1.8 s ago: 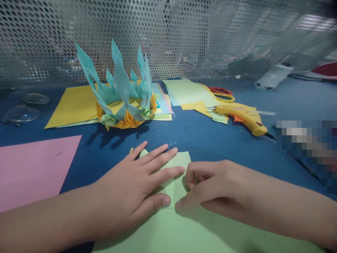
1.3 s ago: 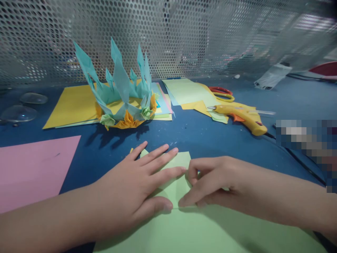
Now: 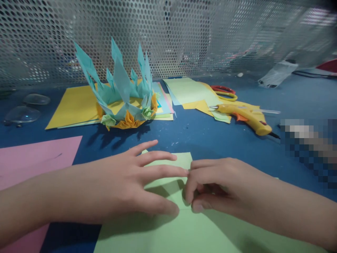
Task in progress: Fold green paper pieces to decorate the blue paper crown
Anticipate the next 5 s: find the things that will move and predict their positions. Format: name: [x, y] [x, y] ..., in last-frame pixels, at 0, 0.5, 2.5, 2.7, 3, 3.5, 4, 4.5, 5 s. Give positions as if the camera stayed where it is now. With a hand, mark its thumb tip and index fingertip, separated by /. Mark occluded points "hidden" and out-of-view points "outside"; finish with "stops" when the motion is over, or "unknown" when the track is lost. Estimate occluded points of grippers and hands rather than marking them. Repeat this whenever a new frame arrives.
small light green paper square: [171, 183] [171, 183] [177, 181] [176, 180] [182, 178] [177, 186] [181, 209] [172, 206] [163, 204]
small light green paper square: hidden hidden [157, 154] [161, 161] [168, 172] [184, 200] [194, 215] hidden hidden
left hand: [143, 191]/[175, 212] [137, 229]/[171, 226] unknown
right hand: [195, 200]/[192, 210] [194, 202]/[194, 211] [193, 224]/[188, 201] [193, 225]/[189, 200] [190, 223]/[183, 179] [194, 182]/[198, 178] unknown

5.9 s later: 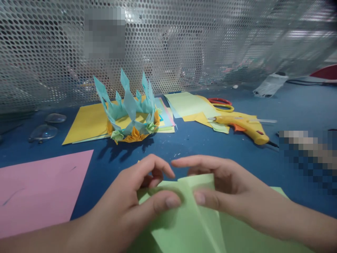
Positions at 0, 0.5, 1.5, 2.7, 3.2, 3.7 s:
small light green paper square: [182, 214] [182, 218] [180, 230] [172, 225] [168, 225] [167, 213]
small light green paper square: [203, 207] [203, 215] [204, 230] [202, 216] [201, 198] [196, 189]
left hand: [182, 197]/[172, 185] [173, 191]/[164, 205] [185, 207]/[181, 221] [174, 206]/[173, 214] [177, 210]/[167, 219] [170, 190]/[161, 202]
right hand: [187, 198]/[174, 171] [186, 197]/[184, 191] [186, 199]/[186, 209] [187, 190]/[194, 196] [188, 179]/[196, 176] [190, 169]/[212, 174]

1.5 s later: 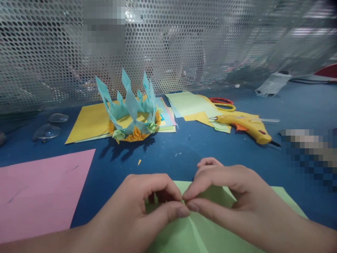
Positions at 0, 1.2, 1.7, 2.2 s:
small light green paper square: [182, 228] [173, 223] [170, 223] [169, 211]
small light green paper square: [205, 228] [204, 214] [203, 196] [197, 188]
left hand: [187, 206]/[182, 220] [175, 204]/[174, 213] [178, 208]/[168, 217] [171, 189]/[163, 200]
right hand: [188, 198]/[187, 208] [188, 188]/[196, 195] [190, 178]/[197, 175] [191, 168]/[214, 173]

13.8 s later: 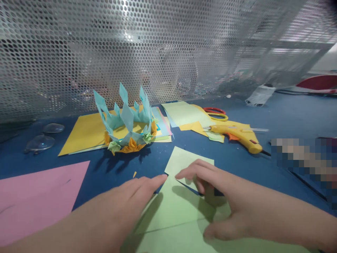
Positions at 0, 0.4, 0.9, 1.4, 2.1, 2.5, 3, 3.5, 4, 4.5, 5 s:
small light green paper square: [176, 205] [170, 213] [177, 198] [161, 181] [172, 185] [173, 198] [167, 208] [160, 202] [161, 205] [162, 209] [159, 202]
left hand: [164, 236]/[171, 187] [159, 225]/[167, 175] [159, 204]/[165, 194] unknown
right hand: [216, 230]/[179, 189] [209, 223]/[168, 197] [198, 212]/[187, 169] [185, 178]/[176, 182] [182, 195]/[184, 180] [177, 183]/[180, 187] [178, 188]/[170, 191] [166, 182]/[161, 187] [169, 188]/[165, 193] [172, 193]/[166, 198] [167, 188]/[162, 186]

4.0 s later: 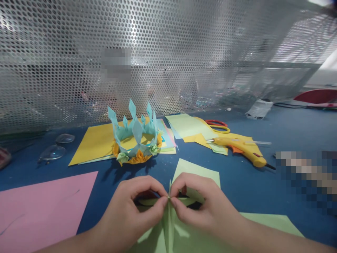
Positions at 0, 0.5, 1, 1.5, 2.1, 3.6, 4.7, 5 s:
small light green paper square: [170, 218] [171, 223] [167, 215] [168, 216] [170, 205] [167, 214] [173, 192] [174, 192]
left hand: [163, 197]/[168, 205] [161, 204]/[167, 210] [176, 223]/[169, 201] [163, 215]/[159, 214] [172, 189]/[169, 188] [164, 213]/[172, 228] [171, 192]/[171, 210] [169, 190]/[169, 208]
right hand: [177, 200]/[174, 206] [180, 206]/[175, 210] [176, 200]/[171, 198] [176, 201]/[177, 208] [177, 196]/[175, 201] [177, 212]/[174, 218] [180, 185]/[184, 200] [180, 182]/[185, 198]

